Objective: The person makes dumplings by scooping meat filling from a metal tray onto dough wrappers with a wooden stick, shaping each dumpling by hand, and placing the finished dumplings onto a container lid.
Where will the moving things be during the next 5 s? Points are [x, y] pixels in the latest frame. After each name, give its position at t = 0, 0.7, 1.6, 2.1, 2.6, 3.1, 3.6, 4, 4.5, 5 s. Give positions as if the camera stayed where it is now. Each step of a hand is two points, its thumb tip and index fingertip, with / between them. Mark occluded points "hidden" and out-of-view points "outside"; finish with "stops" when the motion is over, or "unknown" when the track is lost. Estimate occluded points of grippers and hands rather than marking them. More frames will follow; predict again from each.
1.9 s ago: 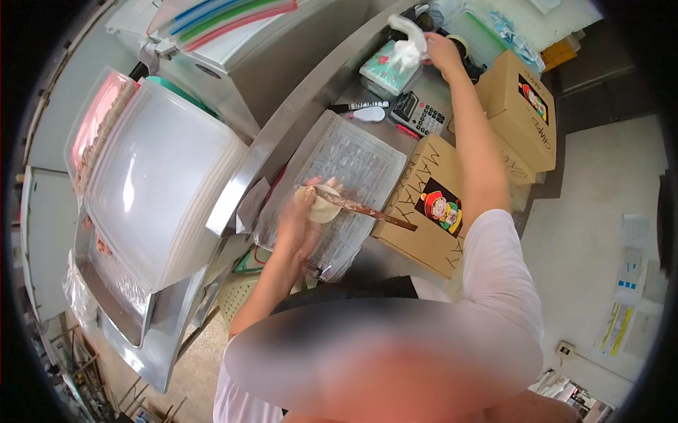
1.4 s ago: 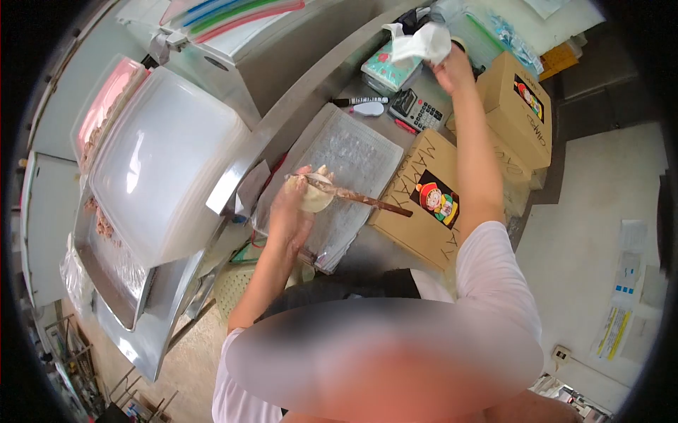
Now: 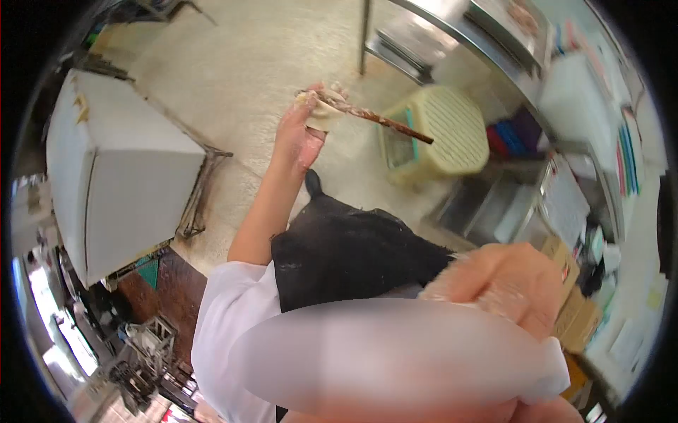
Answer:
wooden filling stick: [376, 118] outside hidden hidden hidden outside outside outside outside outside
white tissue: [555, 365] outside hidden hidden hidden outside outside outside hidden hidden
round dumpling wrapper: [326, 106] outside hidden hidden hidden hidden outside outside outside outside
left hand: [311, 94]/[322, 85] outside unknown

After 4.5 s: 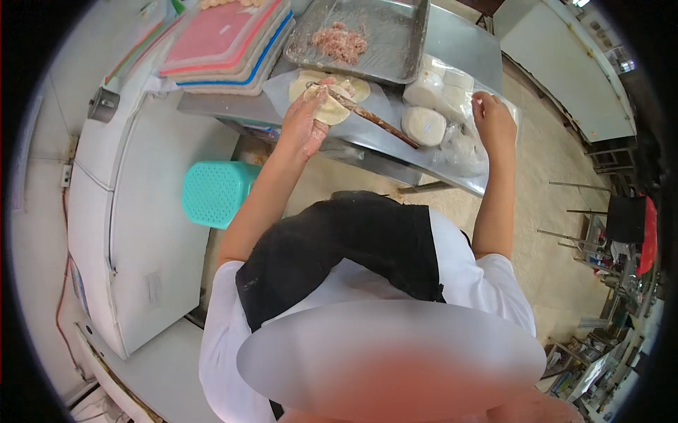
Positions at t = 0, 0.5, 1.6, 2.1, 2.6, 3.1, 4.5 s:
wooden filling stick: [371, 116] [381, 59] [339, 59] [327, 63] [350, 29] [345, 30] [378, 32]
round dumpling wrapper: [331, 106] [361, 57] [294, 32] [293, 33] [330, 15] [311, 27] [347, 26]
left hand: [322, 89]/[332, 82] [350, 44]/[358, 42] [283, 26]/[290, 24] [284, 29]/[290, 23] [307, 5]/[330, 1] [285, 10]/[319, 11] [360, 37]/[367, 18]
right hand: [477, 105]/[477, 93] [391, 72]/[384, 56] [357, 59]/[361, 62] [337, 67]/[343, 70] [355, 35]/[351, 42] [358, 38]/[359, 33] [401, 37]/[393, 35]

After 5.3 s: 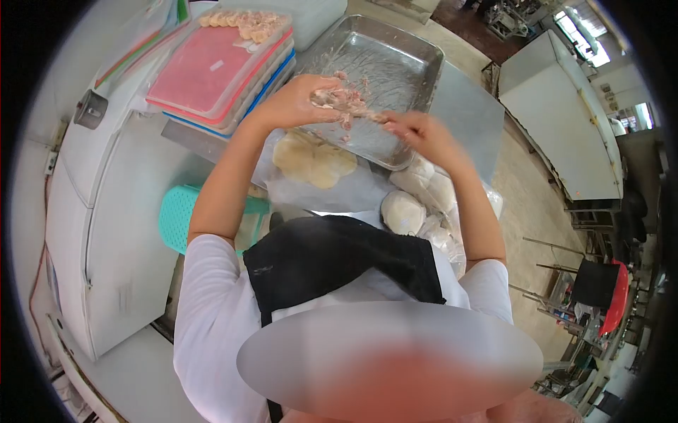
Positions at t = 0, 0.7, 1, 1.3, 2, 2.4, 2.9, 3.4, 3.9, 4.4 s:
wooden filling stick: [369, 114] [281, 64] [326, 82] [345, 96] [357, 132] [353, 136] [352, 130] [330, 116] [334, 132] [324, 122]
round dumpling wrapper: [328, 99] [208, 54] [215, 34] [240, 25] hidden hidden hidden hidden hidden hidden
round dumpling wrapper: hidden hidden hidden hidden hidden hidden [313, 155] [291, 139] [288, 133] [275, 137]
left hand: [338, 116]/[342, 95] [216, 73]/[219, 54] [217, 43]/[215, 25] [241, 28]/[238, 5] [319, 166]/[328, 153] [325, 175]/[328, 166] [319, 166]/[321, 158] [289, 146]/[295, 139] [291, 135]/[288, 134] [273, 136]/[279, 127]
right hand: [392, 131]/[389, 119] [299, 91]/[302, 88] [335, 120]/[333, 116] [355, 135]/[352, 136] [372, 147]/[373, 148] [368, 144]/[375, 143] [381, 134]/[385, 135] [336, 121]/[346, 128] [343, 136]/[351, 142] [339, 124]/[339, 135]

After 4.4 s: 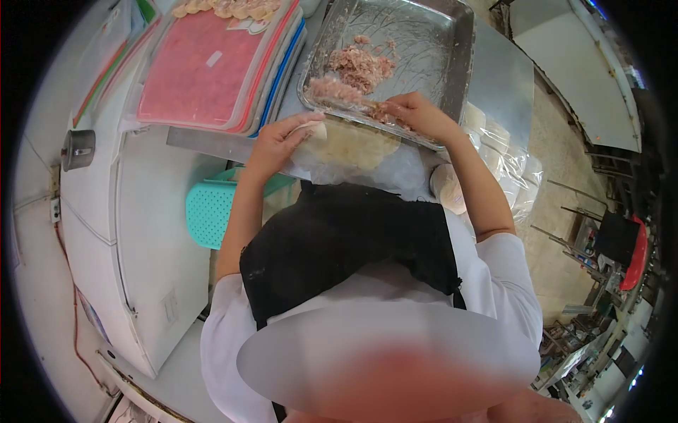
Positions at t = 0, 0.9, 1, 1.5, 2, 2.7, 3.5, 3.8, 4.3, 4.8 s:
wooden filling stick: [366, 105] [375, 67] [377, 76] [412, 84] [434, 86] [404, 82] [409, 80] [428, 82] [372, 75] [326, 64]
round dumpling wrapper: [314, 132] [344, 53] [341, 55] [359, 68] [382, 74] [339, 75] [357, 70] [367, 88] [290, 70] [186, 42]
left hand: [312, 133]/[316, 121] [303, 30]/[348, 26] [289, 38]/[341, 33] [318, 37]/[363, 42] [396, 83]/[390, 30] [365, 85]/[352, 68] [378, 85]/[368, 69] [395, 106]/[386, 75] [315, 96]/[302, 54] [190, 56]/[188, 33]
right hand: [384, 108]/[384, 117] [384, 86]/[376, 88] [394, 98]/[394, 89] [439, 109]/[438, 96] [471, 107]/[454, 108] [430, 88]/[424, 81] [442, 93]/[435, 82] [467, 108]/[454, 95] [423, 108]/[419, 83] [358, 104]/[361, 93]

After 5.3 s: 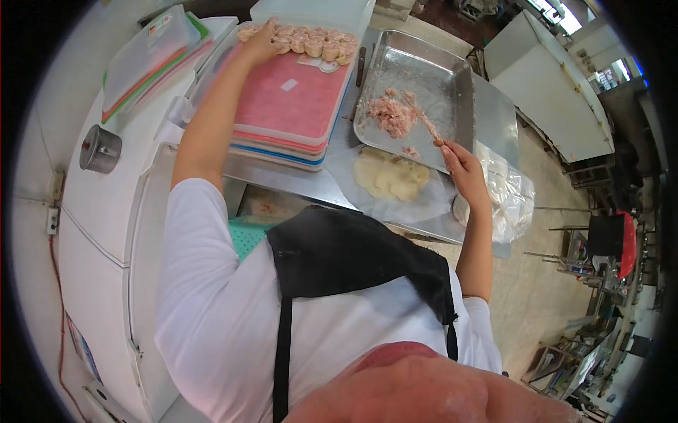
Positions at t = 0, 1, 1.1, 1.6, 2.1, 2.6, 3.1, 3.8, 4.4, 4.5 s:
wooden filling stick: [425, 119] [436, 129] [431, 124] [417, 115] [407, 119] [433, 127] [441, 124] [416, 113] [425, 130] [432, 130]
round dumpling wrapper: hidden hidden hidden hidden hidden hidden hidden [408, 167] [403, 111] [391, 101]
left hand: [283, 45]/[274, 17] [273, 59]/[271, 35] [276, 55]/[275, 30] [278, 47]/[277, 25] [268, 46]/[271, 21] [298, 29]/[305, 6] [409, 184]/[414, 174] [407, 171]/[404, 162] [398, 111]/[399, 102] [389, 103]/[388, 96]
right hand: [444, 150]/[438, 148] [460, 137]/[463, 142] [457, 134]/[459, 139] [443, 130]/[443, 136] [434, 134]/[436, 141] [457, 132]/[463, 136] [459, 129]/[464, 131] [427, 121]/[418, 116] [441, 142]/[441, 140] [450, 136]/[450, 138]

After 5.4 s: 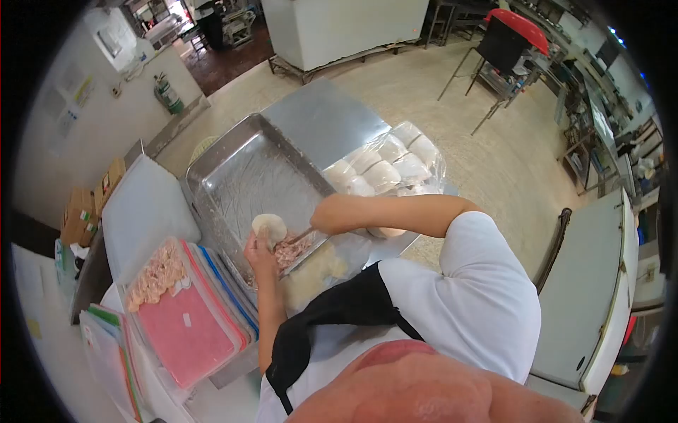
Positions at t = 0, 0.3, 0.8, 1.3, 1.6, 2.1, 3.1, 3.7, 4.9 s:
wooden filling stick: [301, 235] [305, 235] [284, 232] [275, 252] [291, 249] [270, 231] [249, 223] [274, 230] [257, 303]
round dumpling wrapper: [269, 228] [277, 218] [225, 262] [233, 263] [240, 262] [237, 248] [226, 261] [255, 262] [224, 320]
left hand: [261, 229]/[266, 224] [267, 219]/[273, 209] [221, 264]/[219, 257] [229, 265]/[226, 261] [232, 264]/[230, 259] [217, 257]/[221, 240] [229, 262]/[221, 242] [271, 256]/[263, 255] [249, 326]/[232, 306]
right hand: [327, 222]/[329, 221] [328, 218]/[332, 215] [296, 213]/[299, 210] [286, 234]/[286, 229] [300, 243]/[306, 243] [287, 229]/[290, 237] [287, 216]/[280, 214] [300, 209]/[286, 206] [291, 302]/[279, 286]

